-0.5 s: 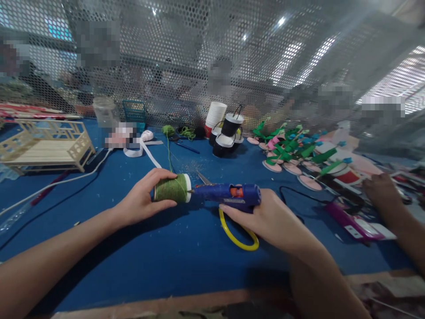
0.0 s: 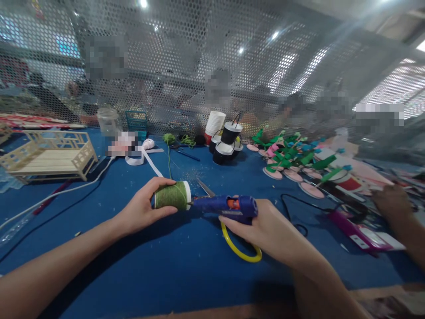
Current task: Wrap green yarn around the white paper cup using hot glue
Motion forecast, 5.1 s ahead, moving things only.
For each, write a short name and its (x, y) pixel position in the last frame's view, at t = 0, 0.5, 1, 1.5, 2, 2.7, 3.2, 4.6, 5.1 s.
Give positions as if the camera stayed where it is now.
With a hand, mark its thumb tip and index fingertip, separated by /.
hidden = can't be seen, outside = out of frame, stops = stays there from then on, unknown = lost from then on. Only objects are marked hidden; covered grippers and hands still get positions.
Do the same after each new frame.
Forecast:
paper cup wrapped in green yarn: (172, 197) (176, 202) (179, 205) (176, 201) (172, 196) (172, 195) (173, 196) (175, 208) (179, 207)
blue hot glue gun: (228, 206) (234, 198) (230, 194) (233, 198) (229, 203) (228, 205) (238, 183) (228, 179) (228, 179)
left hand: (176, 206)/(175, 184) (175, 213)/(181, 193) (176, 217)/(186, 200) (176, 213)/(183, 193) (176, 206)/(176, 184) (176, 205)/(173, 183) (175, 206)/(175, 185) (178, 217)/(183, 196) (178, 218)/(184, 189)
right hand: (222, 215)/(234, 225) (225, 208)/(240, 218) (222, 204)/(238, 214) (223, 207)/(242, 218) (222, 212)/(238, 224) (222, 214)/(233, 224) (227, 197)/(234, 195) (182, 203)/(186, 207) (186, 192)/(187, 192)

